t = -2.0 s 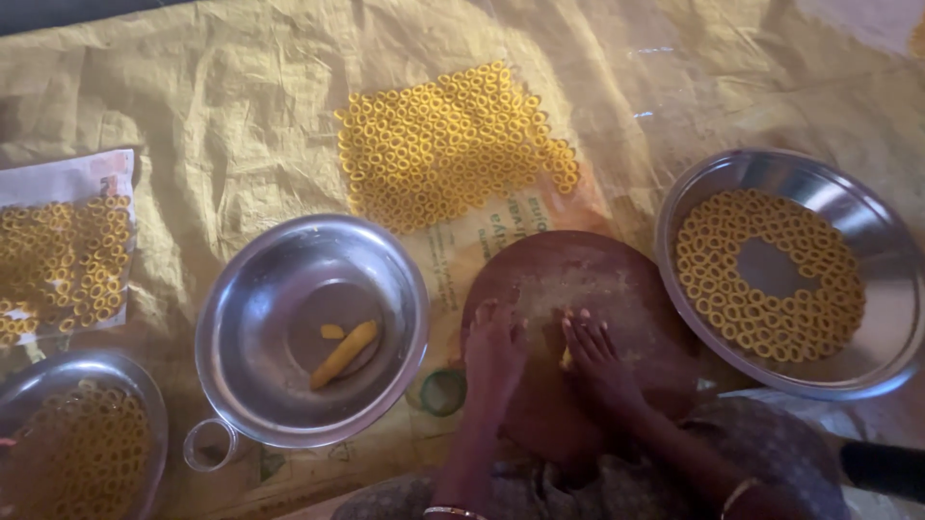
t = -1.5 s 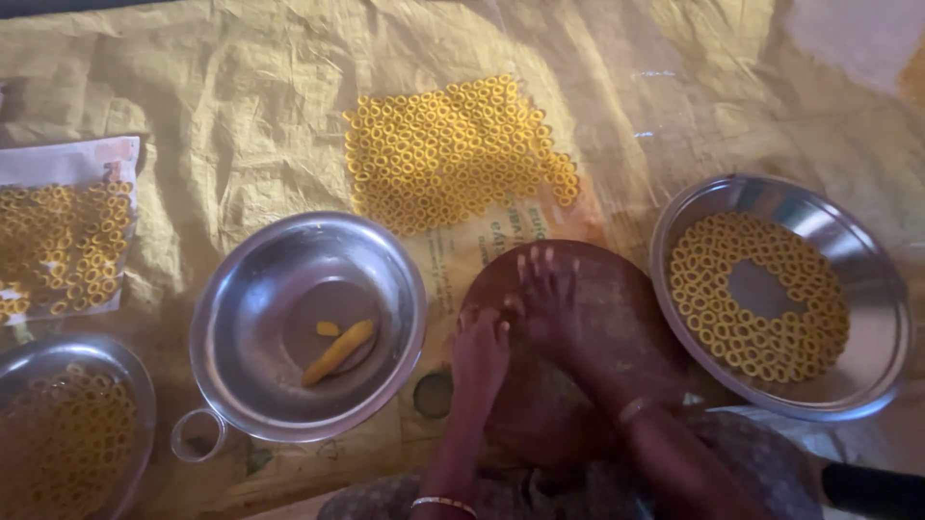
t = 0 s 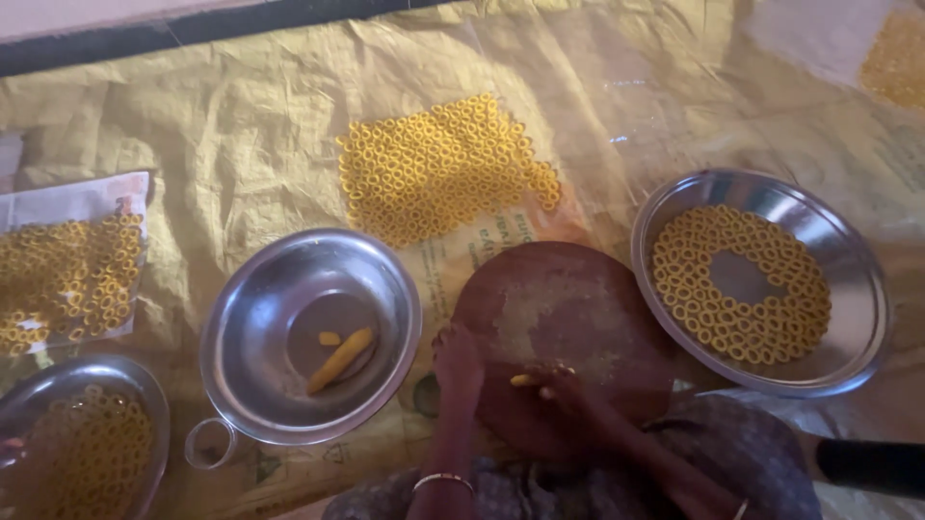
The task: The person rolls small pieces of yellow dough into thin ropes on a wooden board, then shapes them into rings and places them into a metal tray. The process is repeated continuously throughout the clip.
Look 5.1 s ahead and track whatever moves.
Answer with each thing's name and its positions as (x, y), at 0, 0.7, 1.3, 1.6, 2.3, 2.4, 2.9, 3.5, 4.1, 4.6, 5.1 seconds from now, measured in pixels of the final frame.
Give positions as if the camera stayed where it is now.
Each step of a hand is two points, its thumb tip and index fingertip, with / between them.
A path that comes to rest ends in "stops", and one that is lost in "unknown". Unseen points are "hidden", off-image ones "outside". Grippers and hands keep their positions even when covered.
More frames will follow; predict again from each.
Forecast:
yellow dough rope: (532, 380) (584, 344) (549, 350) (555, 331) (552, 332) (554, 331) (551, 320) (549, 322) (548, 327) (550, 322) (548, 319)
left hand: (470, 339)/(454, 320) (467, 356)/(437, 322) (490, 377)/(475, 367) (499, 400)/(482, 362) (488, 372)/(479, 341) (488, 378)/(480, 344) (499, 385)/(483, 344) (489, 374)/(481, 344) (499, 379)/(483, 344) stops
right hand: (542, 403)/(531, 372) (595, 345)/(590, 328) (572, 384)/(564, 340) (540, 386)/(540, 346) (550, 373)/(537, 339) (552, 366)/(542, 333) (517, 359)/(515, 322) (518, 361)/(512, 326) (514, 378)/(508, 342) (514, 363)/(509, 327) (513, 352)/(511, 317)

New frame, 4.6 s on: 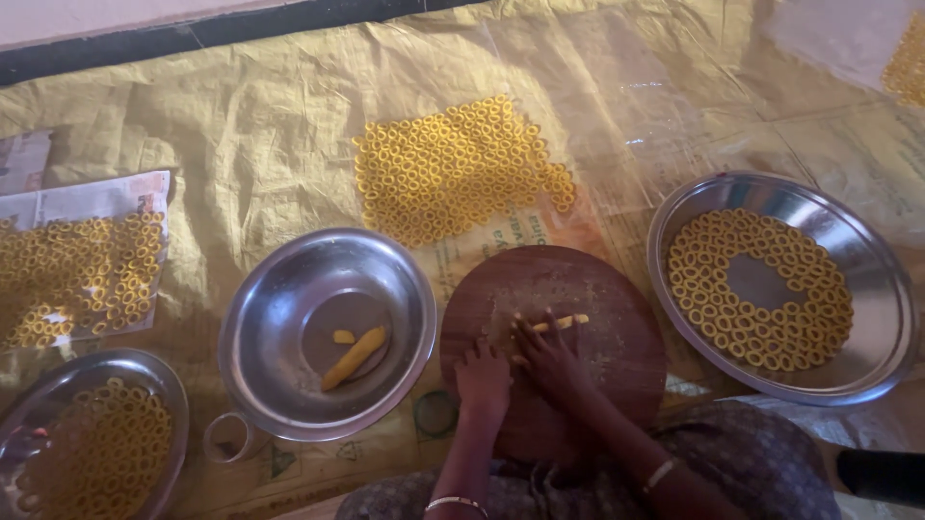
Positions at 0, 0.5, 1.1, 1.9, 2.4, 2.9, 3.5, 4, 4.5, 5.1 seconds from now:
right hand: (520, 364)/(516, 328) (520, 353)/(518, 318) (533, 373)/(529, 339) (531, 353)/(530, 327) (539, 358)/(534, 331) (542, 359)/(542, 324) (536, 348)/(537, 315) (541, 352)/(543, 319) (547, 359)/(550, 324) (547, 347)/(554, 312)

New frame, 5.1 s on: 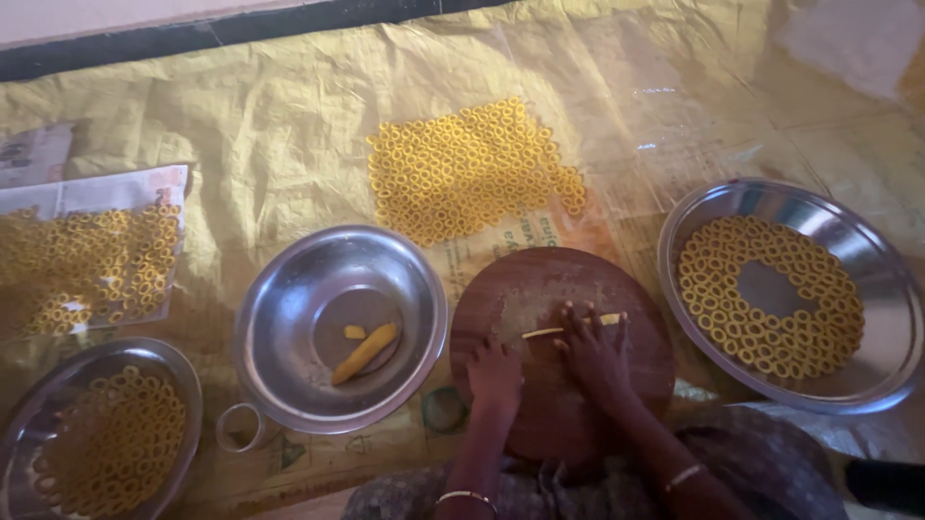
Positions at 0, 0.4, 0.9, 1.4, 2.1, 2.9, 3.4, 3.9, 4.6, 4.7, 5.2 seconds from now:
yellow dough rope: (577, 325) (581, 337) (584, 339) (586, 340) (584, 327) (588, 335) (589, 332) (588, 332) (593, 347) stops
right hand: (557, 345)/(565, 311) (570, 370)/(576, 333) (573, 374)/(580, 334) (576, 379)/(580, 340) (574, 344)/(585, 311) (586, 366)/(596, 330) (590, 359)/(598, 324) (588, 352)/(600, 317) (600, 382)/(610, 344) (598, 367)/(608, 332) (599, 370)/(614, 336)

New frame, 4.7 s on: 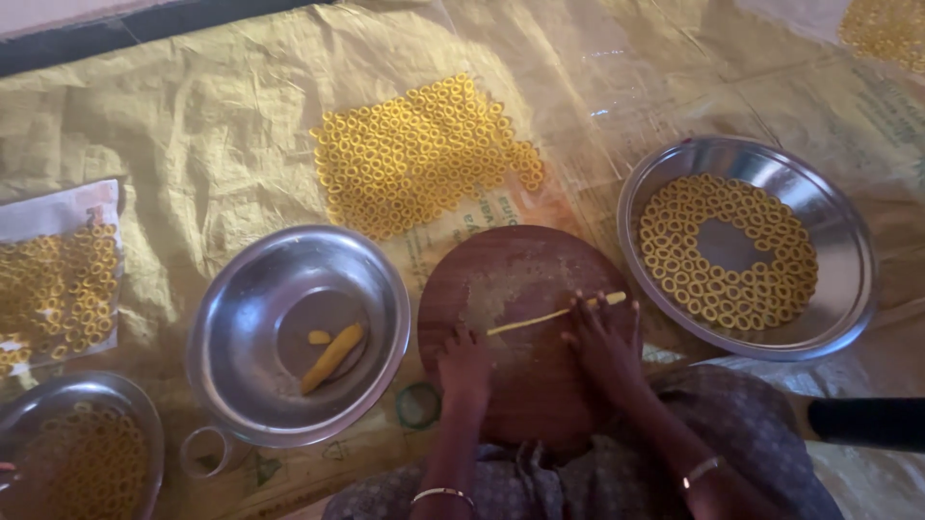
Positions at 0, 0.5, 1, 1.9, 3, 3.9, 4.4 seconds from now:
yellow dough rope: (559, 313) (561, 319) (562, 317) (564, 313) (572, 318) (568, 314) (579, 311)
left hand: (489, 363)/(471, 332) (487, 364)/(471, 333) (482, 361)/(470, 332) (477, 355)/(478, 331) (515, 336)/(514, 335) (522, 321)/(519, 330) (519, 321)/(516, 319)
right hand: (568, 339)/(575, 303) (570, 343)/(581, 307) (574, 348)/(585, 310) (593, 326)/(587, 304) (554, 344)/(552, 325) (547, 346)/(540, 340) (555, 332)/(551, 318)

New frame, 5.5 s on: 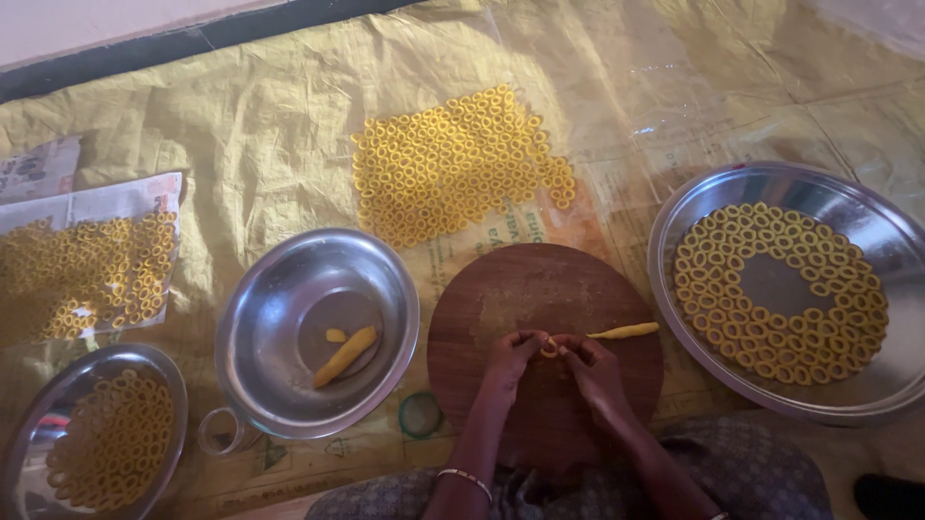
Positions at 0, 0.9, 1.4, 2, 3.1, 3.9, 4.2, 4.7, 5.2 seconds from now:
yellow dough rope: (623, 331) (623, 331) (623, 331) (623, 331) (604, 335) (582, 327) (587, 326) (595, 318) (595, 318)
small yellow dough ring: (549, 348) (547, 341) (543, 349) (496, 364) (488, 357) stops
left hand: (545, 337)/(544, 338) (543, 338)/(541, 331) (524, 353)/(525, 346) (491, 356)/(488, 355) (550, 357)/(551, 349) (538, 350)/(538, 347) (546, 343)/(547, 346) (551, 339)/(547, 336) (551, 336)/(551, 337)
right hand: (563, 350)/(556, 341) (564, 346)/(553, 333) (559, 358)/(551, 347) (563, 369)/(559, 356) (631, 341)/(623, 314) (561, 370)/(567, 356) (558, 364)/(560, 349) (582, 351)/(574, 345) (575, 348)/(574, 341)

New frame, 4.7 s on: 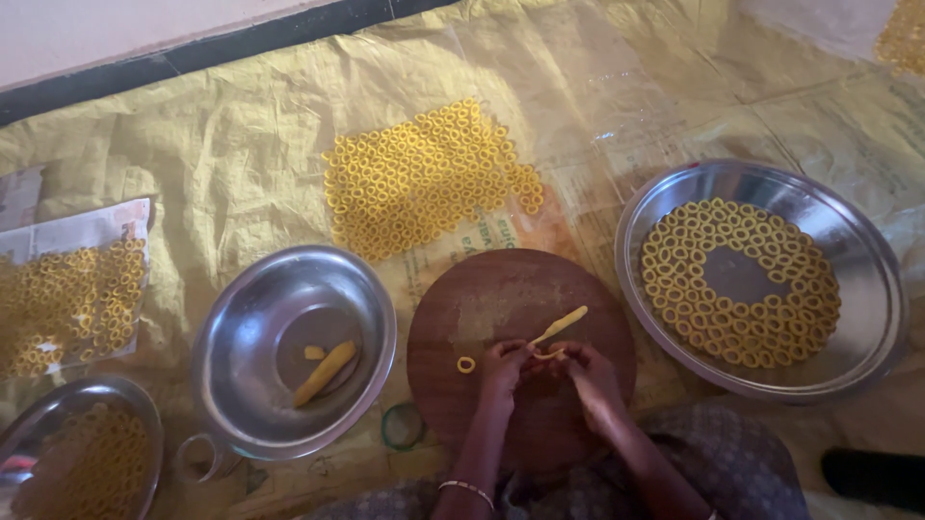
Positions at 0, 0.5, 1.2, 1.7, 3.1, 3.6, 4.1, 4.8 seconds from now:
small yellow dough ring: (546, 355) (538, 354) (538, 357) hidden (527, 352) (531, 352) stops
right hand: (559, 356)/(551, 351) (552, 354)/(551, 347) (567, 350)/(562, 331) (547, 357)/(538, 337) (535, 352)/(532, 346) (536, 351)/(531, 343) (549, 342)/(538, 339) (547, 341)/(537, 337)

